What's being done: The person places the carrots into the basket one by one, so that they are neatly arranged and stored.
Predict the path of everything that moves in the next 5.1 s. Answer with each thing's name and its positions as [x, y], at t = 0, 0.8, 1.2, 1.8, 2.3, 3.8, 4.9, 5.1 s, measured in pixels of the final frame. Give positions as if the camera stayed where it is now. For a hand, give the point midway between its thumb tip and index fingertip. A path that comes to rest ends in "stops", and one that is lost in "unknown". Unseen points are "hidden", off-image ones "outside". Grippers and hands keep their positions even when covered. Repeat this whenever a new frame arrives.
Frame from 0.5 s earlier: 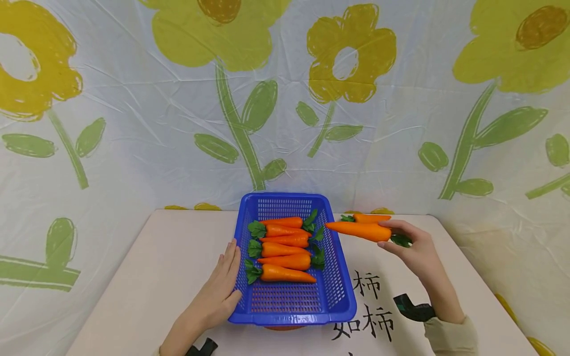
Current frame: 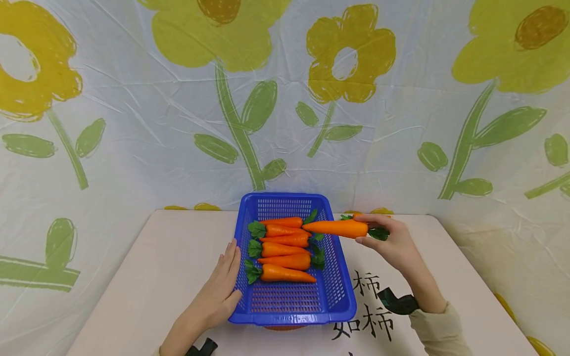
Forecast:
orange carrot with green leaves: [340, 228] [293, 255] [285, 275] [287, 283] [289, 288] stops
right hand: [358, 230] [307, 252] [296, 269] [307, 280] [308, 287] [314, 258] [379, 203] [387, 208]

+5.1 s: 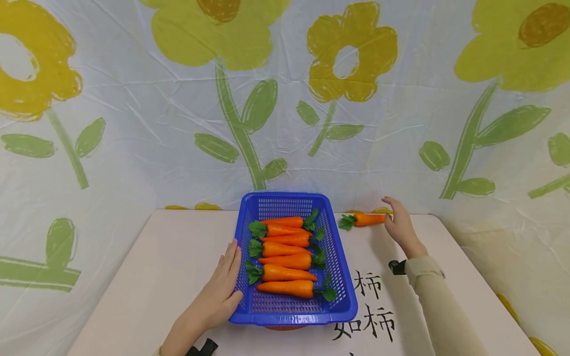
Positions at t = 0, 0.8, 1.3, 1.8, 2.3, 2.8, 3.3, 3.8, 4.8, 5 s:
orange carrot with green leaves: [368, 220] [367, 220] [369, 223] [373, 230] [373, 237] [377, 247] [381, 255] [386, 245] [355, 231] [337, 238]
right hand: [388, 208] [389, 223] [389, 225] [393, 231] [393, 242] [399, 255] [407, 263] [410, 255] [383, 242] [366, 245]

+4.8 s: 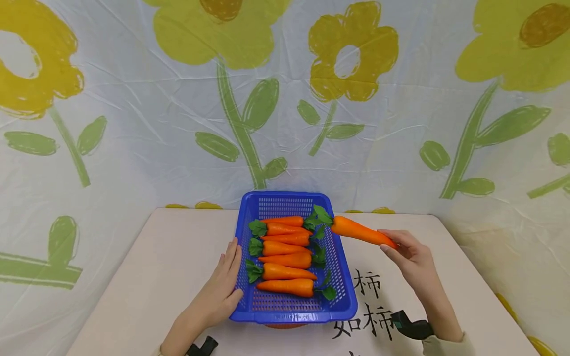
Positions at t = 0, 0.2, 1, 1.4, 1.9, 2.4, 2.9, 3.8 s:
orange carrot with green leaves: [355, 230] [338, 237] [291, 274] [283, 286] [283, 297] [282, 300] stops
right hand: [383, 241] [366, 244] [312, 268] [300, 275] [306, 295] [308, 301] [309, 306] unknown

